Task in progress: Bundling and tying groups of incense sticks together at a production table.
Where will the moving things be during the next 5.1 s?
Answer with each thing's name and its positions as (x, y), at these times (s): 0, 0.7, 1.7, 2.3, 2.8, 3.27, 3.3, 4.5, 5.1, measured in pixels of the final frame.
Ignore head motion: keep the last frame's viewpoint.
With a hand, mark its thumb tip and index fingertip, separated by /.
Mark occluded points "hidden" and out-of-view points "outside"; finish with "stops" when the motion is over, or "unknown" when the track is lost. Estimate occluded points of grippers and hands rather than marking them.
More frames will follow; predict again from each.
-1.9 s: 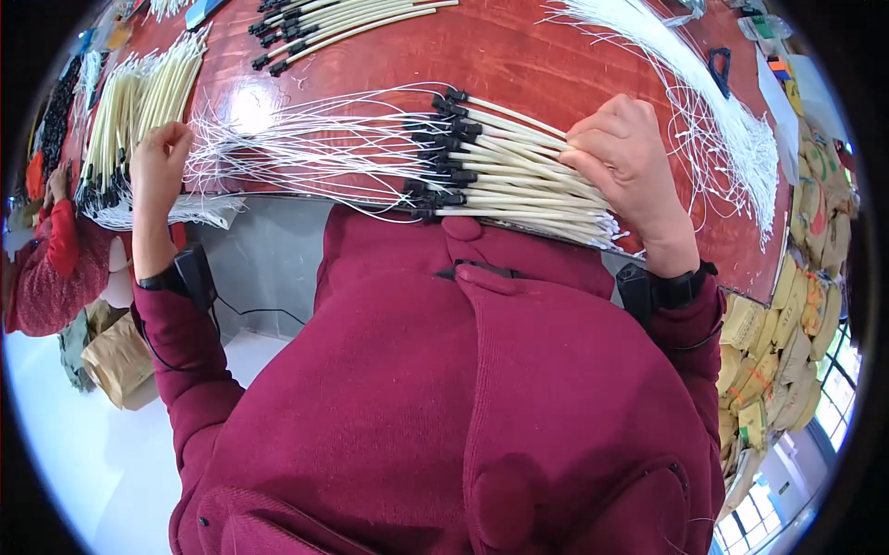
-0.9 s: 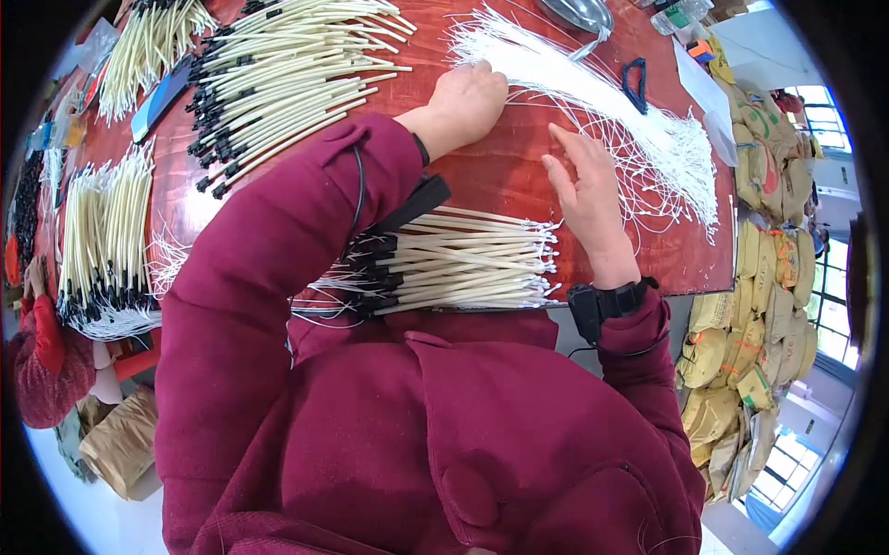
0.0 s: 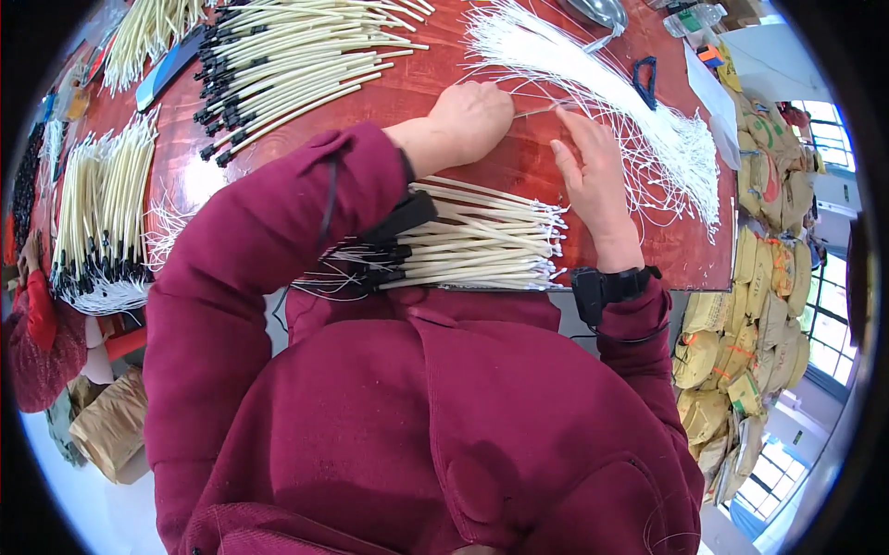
thin white string: (539, 111) (446, 134) (444, 136) (447, 134) (443, 134) (457, 134) (463, 134) hidden hidden
cream tube with black tip: (289, 115) (289, 115) (283, 123) (231, 191) (258, 170) (286, 151) (299, 146) (408, 128) (423, 125)
left hand: (487, 120)/(488, 112) (338, 153)/(340, 145) (336, 98)/(338, 87) (279, 165)/(276, 158) unknown
right hand: (560, 142)/(562, 109) (537, 153)/(539, 118) (550, 158)/(545, 140) (551, 157)/(547, 140) (549, 157)/(546, 140) (542, 160)/(539, 139) (537, 162)/(534, 138) (476, 135)/(472, 112) (471, 144)/(479, 141)

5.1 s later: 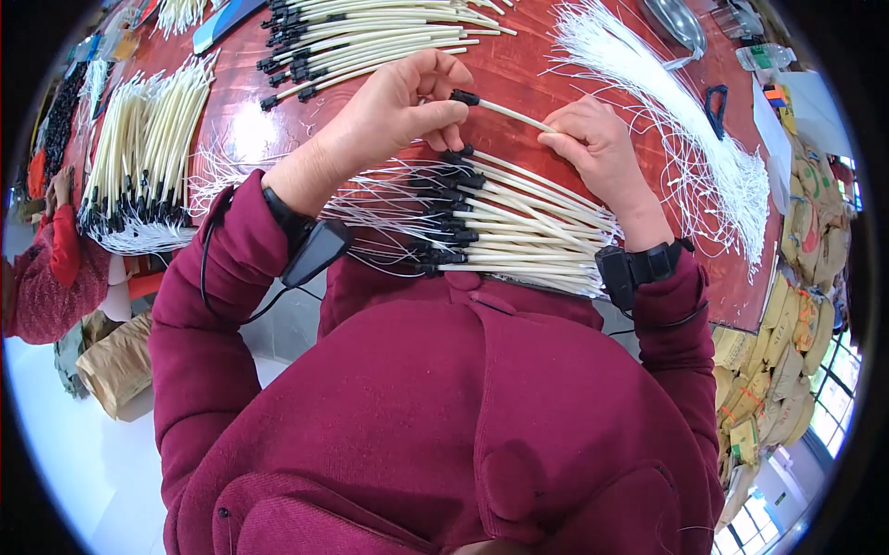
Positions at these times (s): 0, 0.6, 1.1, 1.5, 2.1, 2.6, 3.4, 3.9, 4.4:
bundle of cream tubes with black tips and white strings: (514, 226) (514, 226) (514, 226) (510, 224) (495, 242) (491, 249) (505, 248) (533, 98) (460, 106)
thin white string: hidden (399, 85) (366, 136) (366, 136) hidden hidden hidden hidden hidden
cream tube with black tip: (511, 114) (543, 119) (532, 181) (532, 181) hidden hidden hidden hidden hidden
left hand: (465, 104)/(467, 87) (285, 79)/(294, 73) (231, 145)/(223, 117) (526, 270)/(577, 187) (509, 262)/(532, 237) (508, 265)/(523, 250) (513, 273)/(528, 250) (570, 134)/(567, 100) (532, 121)/(516, 77)
right hand: (546, 140)/(553, 138) (579, 142)/(582, 135) (603, 208)/(606, 169) (650, 211)/(655, 152) (640, 230)/(649, 185) (635, 231)/(650, 196) (636, 227)/(635, 197) (650, 218)/(642, 195) (636, 206)/(632, 183)

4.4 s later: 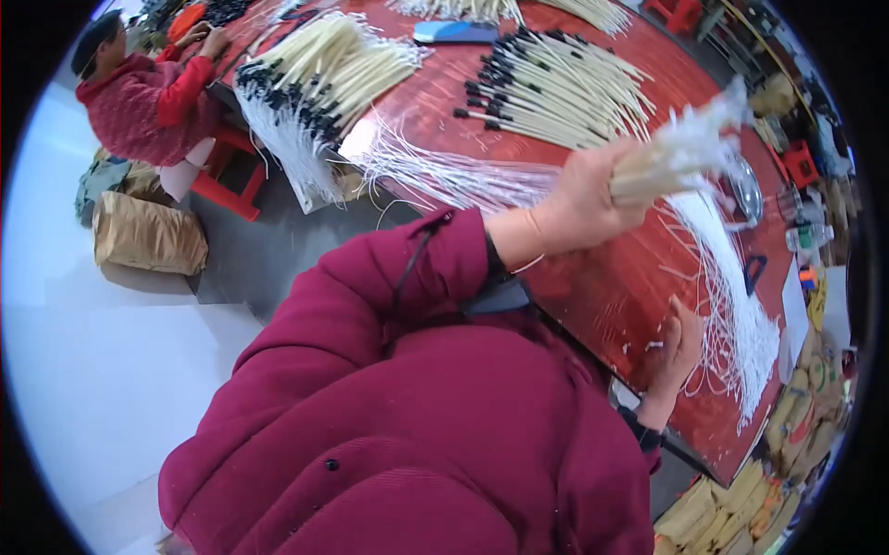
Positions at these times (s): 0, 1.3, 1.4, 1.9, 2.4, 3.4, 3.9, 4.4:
bundle of cream tubes with black tips and white strings: (618, 178) (374, 89) (379, 92) (365, 84) (372, 85) (372, 85) hidden hidden
thin white string: hidden hidden hidden hidden hidden (678, 289) (606, 254) (596, 244)
left hand: (643, 211)/(645, 181) (402, 86)/(392, 80) (406, 90)/(391, 82) (414, 85)/(379, 50) (394, 89)/(377, 59) (639, 277)/(639, 274) (531, 232)/(534, 227) (528, 193)/(527, 181)
right hand: (674, 317)/(675, 302) (619, 299)/(618, 285) (616, 297)/(615, 284) (612, 291)/(612, 277) (613, 292)/(617, 277) (684, 330)/(694, 314) (650, 293)/(670, 268) (644, 326)/(659, 294)

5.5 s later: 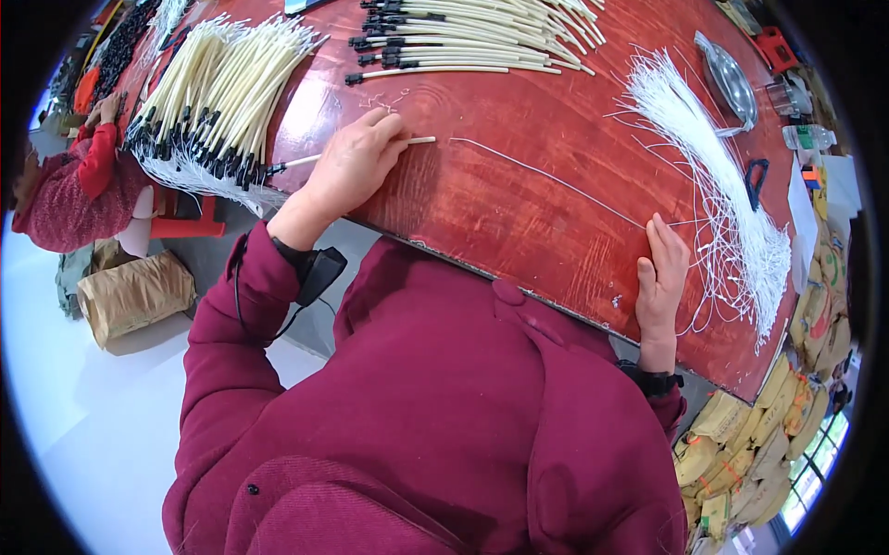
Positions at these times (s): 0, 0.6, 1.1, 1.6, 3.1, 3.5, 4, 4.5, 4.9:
thin white string: (550, 175) (549, 176) (448, 155) hidden (434, 266) stops
cream tube with black tip: (350, 150) (363, 147) (525, 167) (539, 175) (567, 302) stops
thin white string: hidden hidden hidden hidden hidden (655, 202) (587, 203) (570, 200) (566, 199)
left hand: (401, 140)/(400, 131) (420, 142)/(417, 134) (584, 215)/(589, 204) (474, 152)/(474, 135) (625, 192)/(622, 182) (604, 191)/(604, 184) (507, 201)/(509, 196) (488, 152)/(481, 145) (477, 68)/(478, 61)
right hand: (637, 258)/(651, 221) (634, 252)/(650, 218) (588, 250)/(622, 200) (572, 213)/(578, 186) (684, 265)/(700, 245) (666, 253)/(683, 227) (637, 235)/(650, 201) (643, 258)/(648, 232) (647, 255)/(650, 231)

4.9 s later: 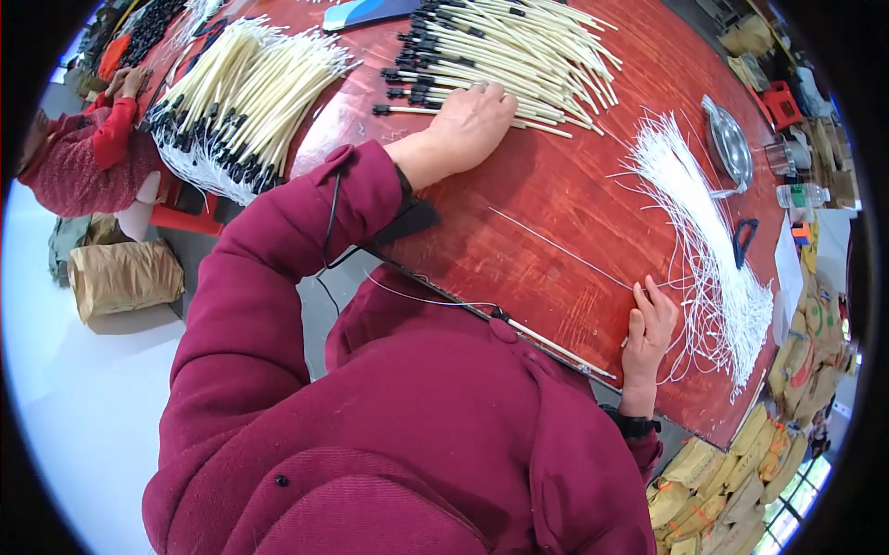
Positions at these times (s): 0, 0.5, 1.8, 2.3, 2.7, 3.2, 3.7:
thin white string: (563, 250) (562, 246) (554, 253) (561, 259) (461, 199) (472, 202) hidden
cream tube with black tip: (451, 114) (432, 138) (405, 182) (419, 194) (531, 231) (539, 236) (547, 248)
left hand: (497, 116)/(500, 109) (489, 153)/(491, 145) (453, 196)/(465, 187) (459, 217)/(476, 211) (580, 289)/(583, 278) (471, 214)/(459, 193) (478, 225)/(473, 210)
right hand: (633, 308)/(638, 286) (637, 308)/(640, 288) (633, 303)/(638, 284) (627, 306)/(636, 284) (582, 314)/(609, 264) (580, 270)/(585, 259) (590, 273)/(595, 270)

